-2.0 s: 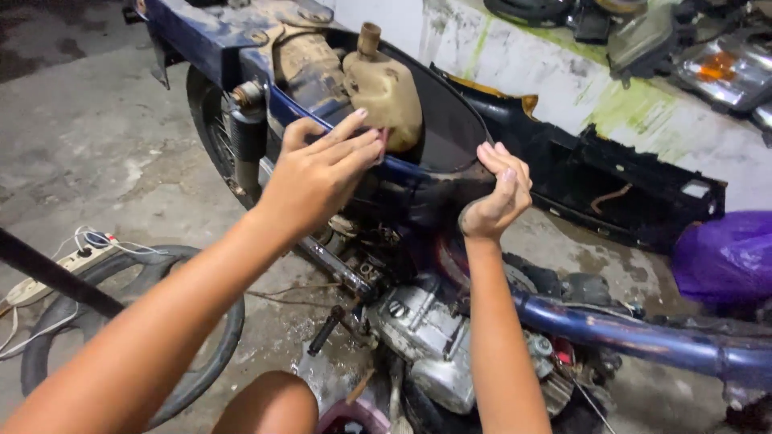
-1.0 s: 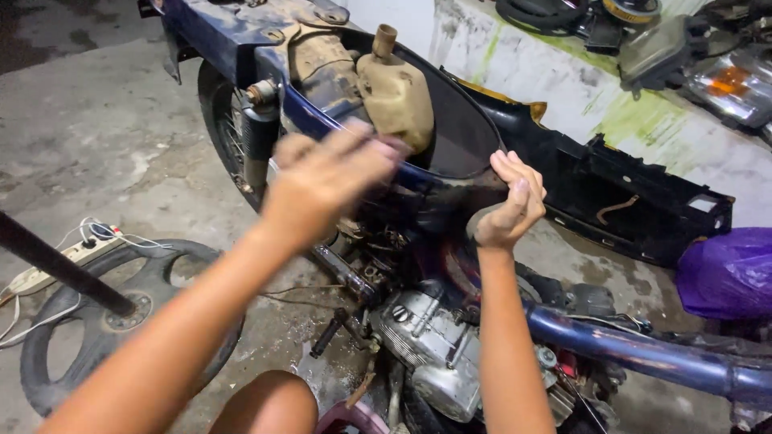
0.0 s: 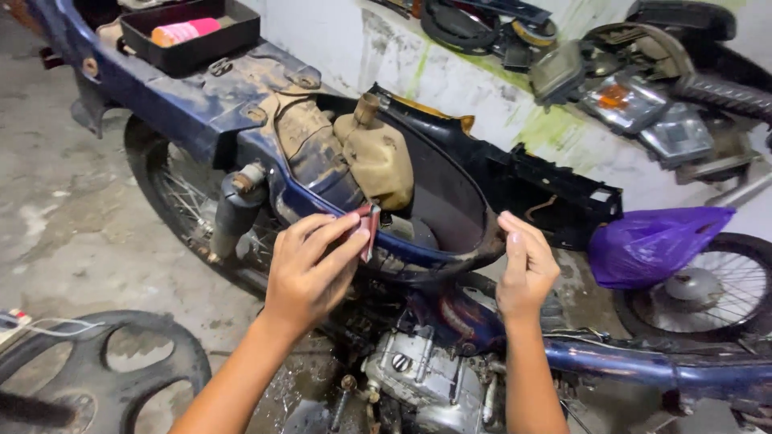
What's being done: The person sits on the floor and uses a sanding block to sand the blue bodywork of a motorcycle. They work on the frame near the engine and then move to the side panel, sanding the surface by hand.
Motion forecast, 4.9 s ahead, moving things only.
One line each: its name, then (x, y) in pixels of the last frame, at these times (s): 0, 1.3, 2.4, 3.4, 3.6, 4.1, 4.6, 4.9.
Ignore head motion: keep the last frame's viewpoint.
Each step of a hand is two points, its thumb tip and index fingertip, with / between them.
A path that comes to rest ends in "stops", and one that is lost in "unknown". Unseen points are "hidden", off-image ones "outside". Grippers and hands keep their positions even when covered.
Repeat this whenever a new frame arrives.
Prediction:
reddish-brown sanding block: (367, 229) (288, 183) (470, 267) (437, 263) (438, 267) (426, 245) (423, 259) (374, 247)
left hand: (357, 243)/(369, 234) (276, 202)/(281, 191) (378, 248)/(383, 226) (379, 249)/(382, 229) (380, 249)/(383, 230) (381, 249)/(382, 224) (381, 256)/(341, 192) (377, 259)/(339, 197)
right hand: (518, 231)/(501, 221) (284, 275)/(308, 209) (491, 243)/(470, 241) (429, 189)/(437, 243) (429, 191)/(438, 245) (409, 183)/(423, 232) (409, 192)/(427, 238) (355, 175)/(383, 213)

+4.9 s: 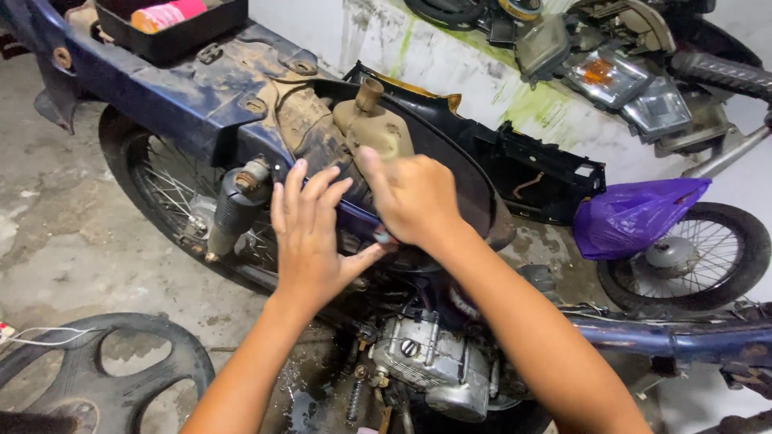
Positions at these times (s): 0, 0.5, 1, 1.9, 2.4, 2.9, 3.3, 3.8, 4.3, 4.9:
reddish-brown sanding block: (387, 236) (396, 250) (395, 246) (465, 259) (466, 250) (444, 256) (452, 253) (471, 243) (530, 222) (441, 255)
left hand: (389, 248)/(349, 187) (381, 242)/(348, 203) stops
right hand: (366, 164)/(393, 201) (377, 178)/(399, 212) (376, 173)/(401, 213) (457, 193)/(464, 228) (462, 182)/(458, 204) (451, 193)/(450, 218) (458, 196)/(451, 208) (466, 174)/(464, 219) (540, 147)/(539, 212) (429, 188)/(461, 239)

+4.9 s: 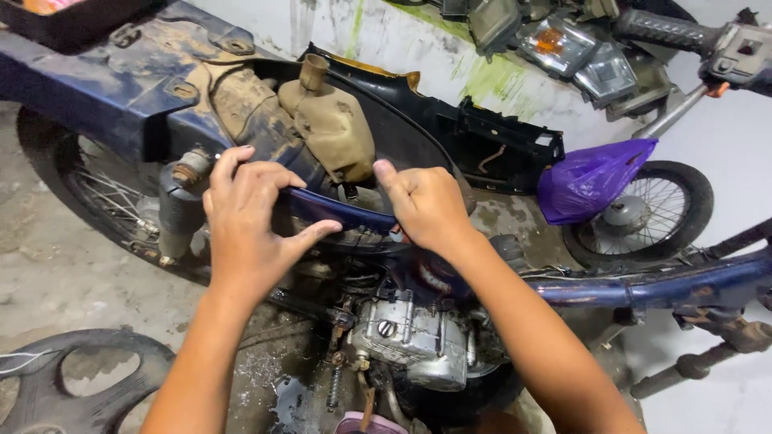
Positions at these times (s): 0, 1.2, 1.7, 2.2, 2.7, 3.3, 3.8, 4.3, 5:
reddish-brown sanding block: (401, 233) (343, 211) (326, 218) (339, 203) (335, 209) (326, 206) (361, 230) (386, 230) (364, 223)
left hand: (338, 224)/(296, 187) (332, 225)/(294, 188) (335, 230)/(287, 182) (331, 233)/(285, 183) (330, 234)/(286, 182) (331, 232)/(283, 179) (330, 229)/(276, 160) (329, 229)/(226, 146) (325, 230)/(232, 146)
right hand: (381, 165)/(419, 215) (301, 130)/(342, 188) (292, 123)/(329, 183) (292, 130)/(323, 183) (287, 136)/(327, 192) (280, 131)/(316, 184) (311, 154)/(349, 207) (337, 155)/(374, 209) (302, 147)/(349, 201)

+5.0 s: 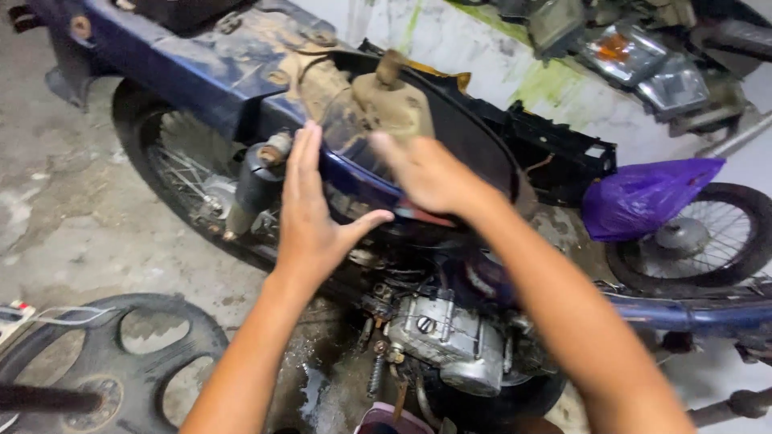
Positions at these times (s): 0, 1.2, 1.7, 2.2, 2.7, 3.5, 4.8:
reddish-brown sanding block: (426, 215) (417, 218) (418, 215) (421, 214) (425, 218) (416, 206) (485, 227)
left hand: (390, 218)/(318, 129) (394, 215)/(369, 173) (399, 216)/(370, 173) (398, 214)/(372, 174) (395, 218)/(370, 173) (397, 216)/(375, 179) (399, 214)/(378, 179)
right hand: (376, 136)/(413, 193) (377, 141)/(421, 181) (383, 139)/(427, 183) (385, 142)/(416, 182) (399, 144)/(440, 183) (394, 137)/(414, 186) (454, 162)/(476, 207)

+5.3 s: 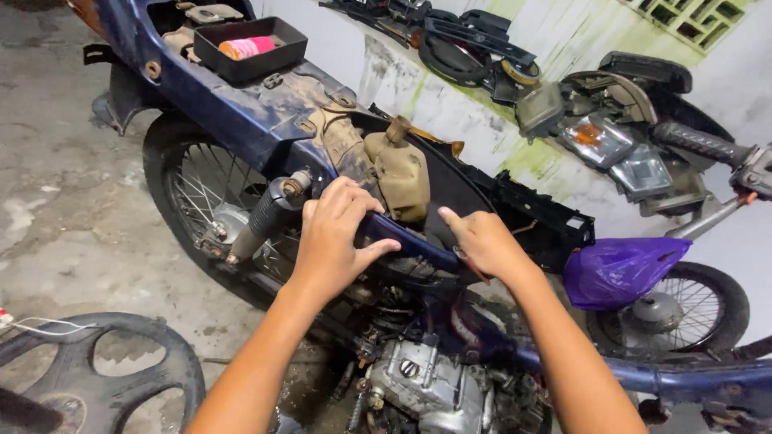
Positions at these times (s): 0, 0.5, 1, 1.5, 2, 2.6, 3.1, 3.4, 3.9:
reddish-brown sanding block: (469, 262) (460, 264) (463, 270) (439, 260) (427, 256) (419, 247) (388, 229) (379, 226) (455, 266)
left hand: (393, 247)/(379, 216) (396, 249)/(379, 218) (396, 249)/(379, 218) (395, 249)/(379, 216) (386, 247)/(359, 180) (356, 244)/(317, 149) (359, 243)/(313, 153) (360, 243)/(315, 157) (391, 262)/(387, 199)
right hand: (437, 216)/(456, 259) (429, 213)/(446, 256) (425, 219)/(449, 260) (412, 200)/(430, 245) (403, 198)/(423, 237) (401, 190)/(412, 226) (368, 173)/(383, 191) (368, 167)/(382, 206) (463, 239)/(447, 225)

